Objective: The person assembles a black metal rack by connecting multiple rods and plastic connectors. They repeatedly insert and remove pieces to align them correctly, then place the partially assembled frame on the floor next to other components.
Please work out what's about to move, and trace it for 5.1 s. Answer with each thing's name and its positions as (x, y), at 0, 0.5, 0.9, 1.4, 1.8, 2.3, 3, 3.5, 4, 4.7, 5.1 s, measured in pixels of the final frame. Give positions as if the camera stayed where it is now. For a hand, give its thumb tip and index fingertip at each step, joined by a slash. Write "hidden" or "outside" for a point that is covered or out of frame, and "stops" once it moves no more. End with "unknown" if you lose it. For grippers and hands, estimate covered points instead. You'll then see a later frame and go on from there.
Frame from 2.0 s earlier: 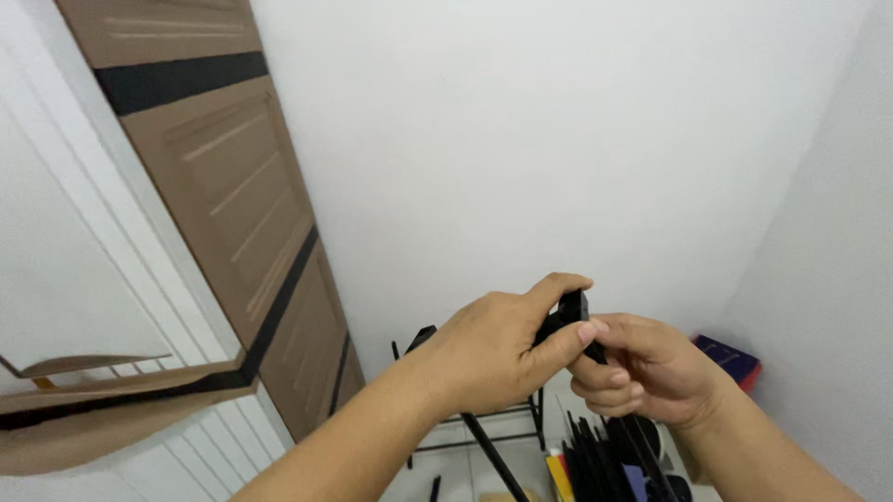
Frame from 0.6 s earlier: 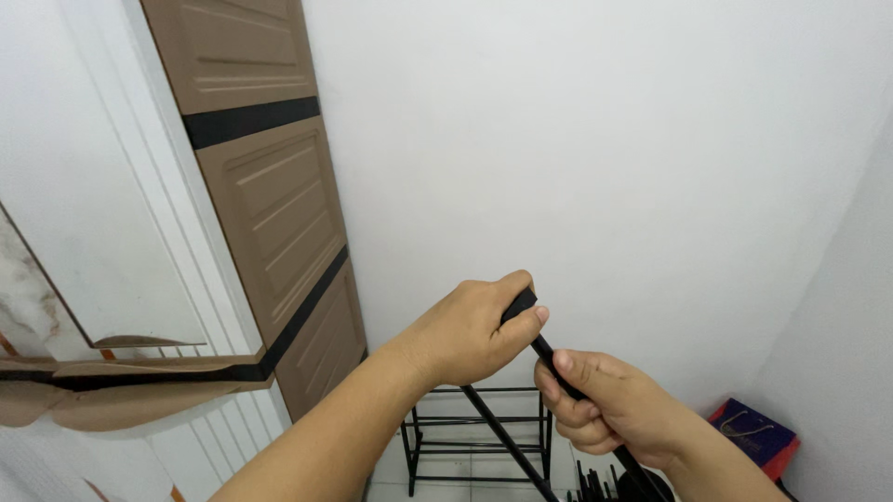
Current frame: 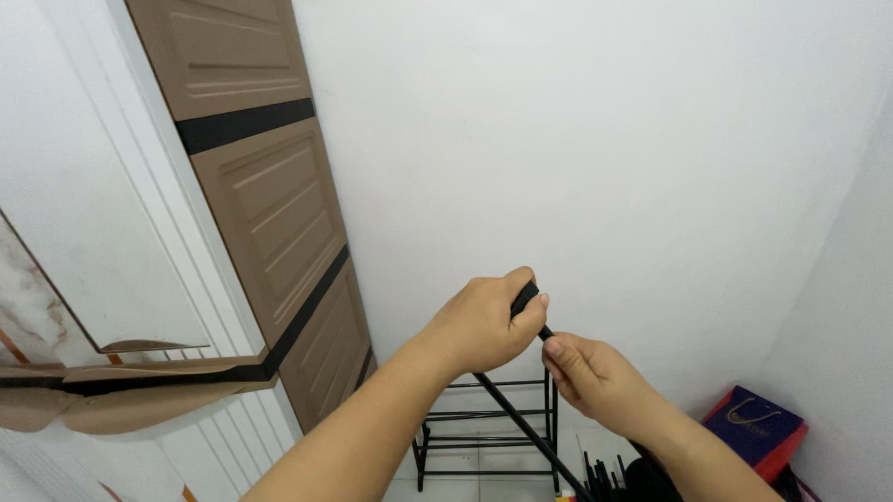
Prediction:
black rod frame with curved connectors: (551, 397) (535, 409) (553, 421) (540, 421) (572, 403) (564, 398) (557, 407) (586, 414) (614, 353) (620, 364) (622, 362)
left hand: (543, 301)/(525, 313) (557, 296)/(532, 311) (608, 328)/(565, 345) (584, 318)/(561, 330) (520, 276)/(481, 244) (555, 328)/(558, 345) (579, 347)/(572, 363) (607, 322)/(605, 351) (625, 336)/(613, 352) (632, 347)/(621, 361) (634, 346)/(622, 356)
right hand: (552, 339)/(562, 380) (560, 339)/(556, 352) (589, 331)/(599, 370) (580, 357)/(570, 323) (645, 309)/(619, 337) (671, 299)/(704, 264) (552, 296)/(568, 308) (620, 263)/(616, 288) (644, 278)/(621, 299) (652, 288)/(627, 314) (649, 282)/(627, 306)

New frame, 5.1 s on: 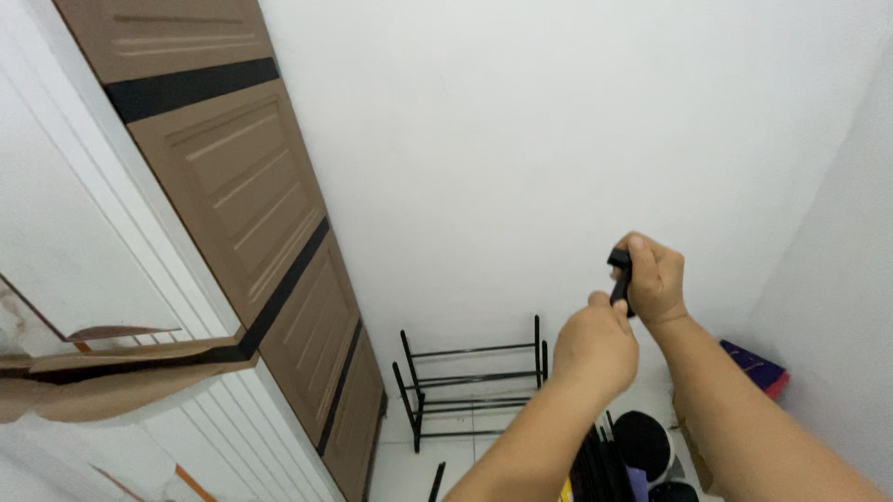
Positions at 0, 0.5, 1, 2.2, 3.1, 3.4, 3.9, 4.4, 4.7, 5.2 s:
black rod frame with curved connectors: (607, 318) (510, 325) (515, 317) (518, 299) (466, 342) (455, 303) (521, 275) (594, 367) (593, 369) (571, 383)
left hand: (618, 302)/(606, 312) (597, 325)/(584, 321) (557, 326)/(557, 301) (498, 295)/(502, 296) (438, 265)/(452, 270) (475, 254)/(483, 260) (570, 298)/(546, 301) (542, 230)/(481, 166) (541, 276)/(505, 214) (551, 317)/(494, 307)
right hand: (634, 235)/(612, 261) (670, 235)/(655, 260) (617, 245)/(606, 272) (510, 363)/(540, 378) (558, 351)/(520, 338) (512, 248)/(508, 254) (518, 168)/(498, 184) (572, 257)/(567, 310) (592, 273)/(564, 339) (541, 323)/(548, 348)

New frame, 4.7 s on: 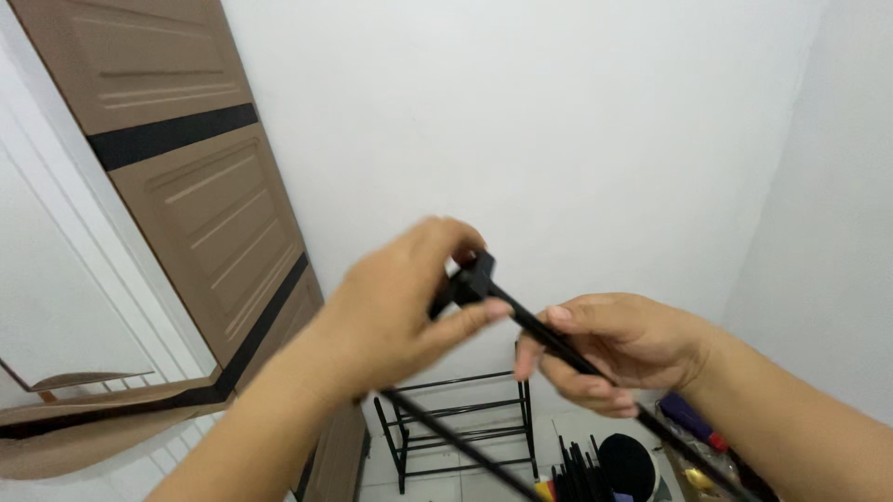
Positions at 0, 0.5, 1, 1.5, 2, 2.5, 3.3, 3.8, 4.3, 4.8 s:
black rod frame with curved connectors: (558, 397) (540, 412) (547, 409) (560, 355) (610, 387) (538, 363) (555, 341) (556, 317) (562, 265) (596, 262)
left hand: (504, 313)/(471, 256) (516, 350)/(465, 343) (529, 365)/(486, 328) (598, 292)/(560, 258) (604, 309)/(579, 317) (597, 344)/(576, 333) (622, 357)/(601, 361) (639, 386)/(611, 373) (641, 398)/(611, 383) (538, 306)/(519, 303)
right hand: (554, 307)/(532, 370) (510, 356)/(519, 380) (538, 360)/(553, 353) (563, 272)/(553, 271) (582, 288)/(588, 315) (599, 317)/(578, 314) (590, 312)/(602, 321) (604, 303)/(602, 316) (621, 277)/(611, 294) (649, 287)/(629, 297)

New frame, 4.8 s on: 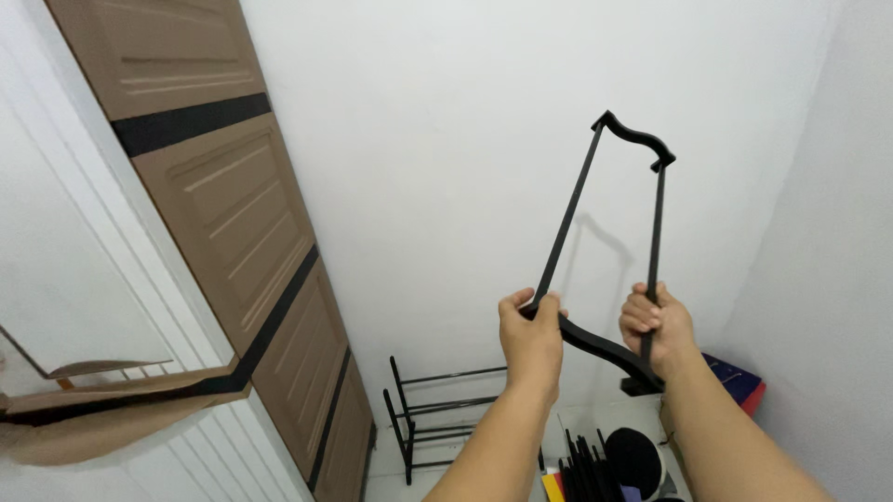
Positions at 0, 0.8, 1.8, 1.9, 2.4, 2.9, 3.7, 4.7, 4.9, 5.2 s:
black rod frame with curved connectors: (611, 251) (573, 295) (548, 301) (562, 304) (595, 315) (577, 315) (513, 273) (539, 348) (539, 355) (579, 338)
left hand: (555, 294)/(534, 291) (568, 319)/(592, 341) (623, 362)/(590, 348) (623, 350)/(595, 328) (621, 354)/(594, 325) (623, 367)/(586, 349) (538, 222)/(558, 233) (620, 330)/(605, 342) (630, 337)/(612, 343) (623, 321)/(612, 344)
right hand: (662, 277)/(642, 287) (579, 266)/(588, 272) (585, 266)/(593, 275) (589, 259)/(593, 271) (602, 288)/(598, 288) (587, 288)/(590, 296) (553, 353)/(533, 395) (626, 130)/(649, 168) (626, 143)/(649, 178) (674, 129)/(665, 170)

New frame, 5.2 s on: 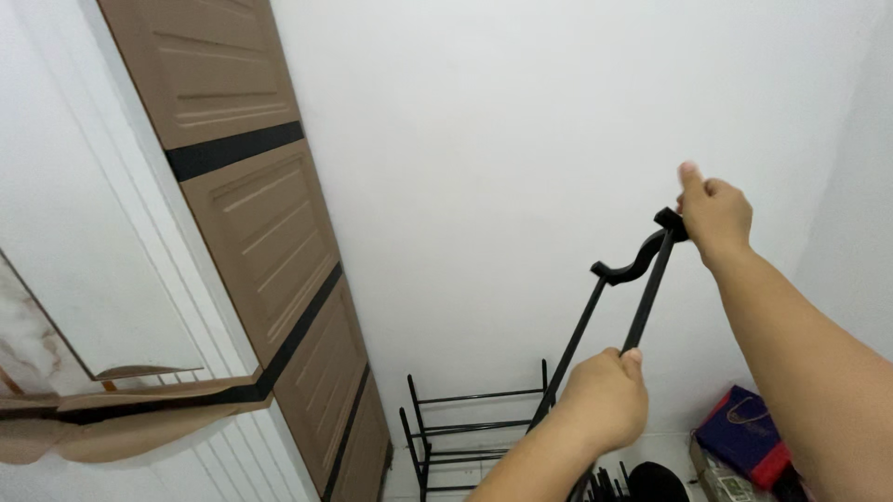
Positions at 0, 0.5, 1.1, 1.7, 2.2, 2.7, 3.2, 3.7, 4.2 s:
black rod frame with curved connectors: (593, 370) (566, 315) (522, 282) (511, 300) (525, 295) (494, 262) (481, 301) (489, 322) (342, 296)
left hand: (635, 354)/(626, 377) (566, 376)/(549, 362) (494, 245)/(503, 239) (484, 271)/(484, 272) (480, 254)/(495, 268) (438, 277)/(461, 279) (447, 265)/(472, 266) (467, 283)/(471, 282) (406, 270)/(407, 270)
right hand: (686, 166)/(680, 205) (650, 186)/(639, 202) (552, 336)/(541, 335) (504, 334)/(532, 364) (515, 369)/(530, 384) (625, 323)/(615, 312) (509, 379)/(527, 350) (517, 363)/(509, 360) (501, 472)/(510, 476)

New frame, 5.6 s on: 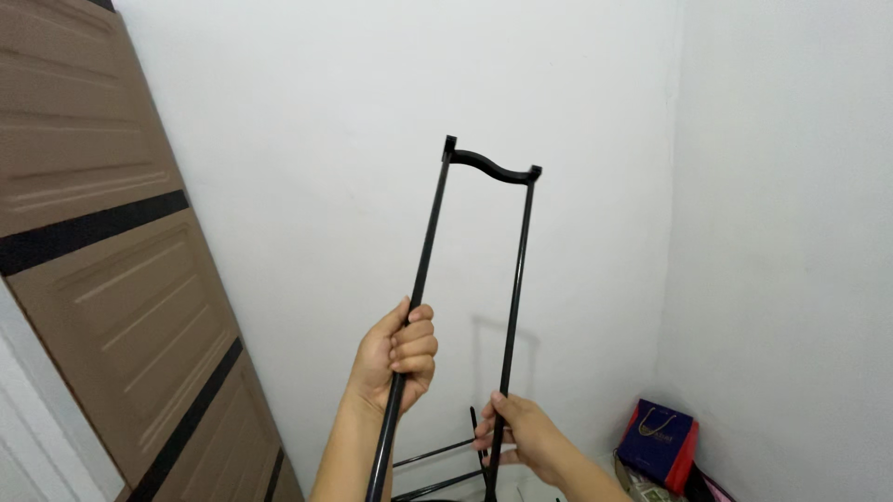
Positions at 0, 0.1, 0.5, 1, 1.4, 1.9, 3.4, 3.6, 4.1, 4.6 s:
black rod frame with curved connectors: (460, 328) (455, 332) (476, 307) (458, 334) (472, 346) (535, 398) (438, 383) (445, 375) (460, 373) (464, 400)
left hand: (406, 297)/(408, 318) (404, 293)/(407, 314) (438, 301)/(449, 327) (437, 364)/(399, 326) (547, 440)/(513, 399) (528, 424)/(537, 424) (465, 346)/(474, 364) (433, 326)/(450, 338) (447, 328)/(456, 328) (454, 347)/(453, 348)
right hand: (496, 391)/(486, 416) (498, 384)/(489, 409) (514, 357)/(500, 375) (513, 338)/(500, 355) (521, 332)/(506, 344) (531, 373)/(519, 380) (484, 379)/(494, 397) (456, 400)/(482, 410) (449, 425)/(453, 411) (491, 446)/(471, 385)

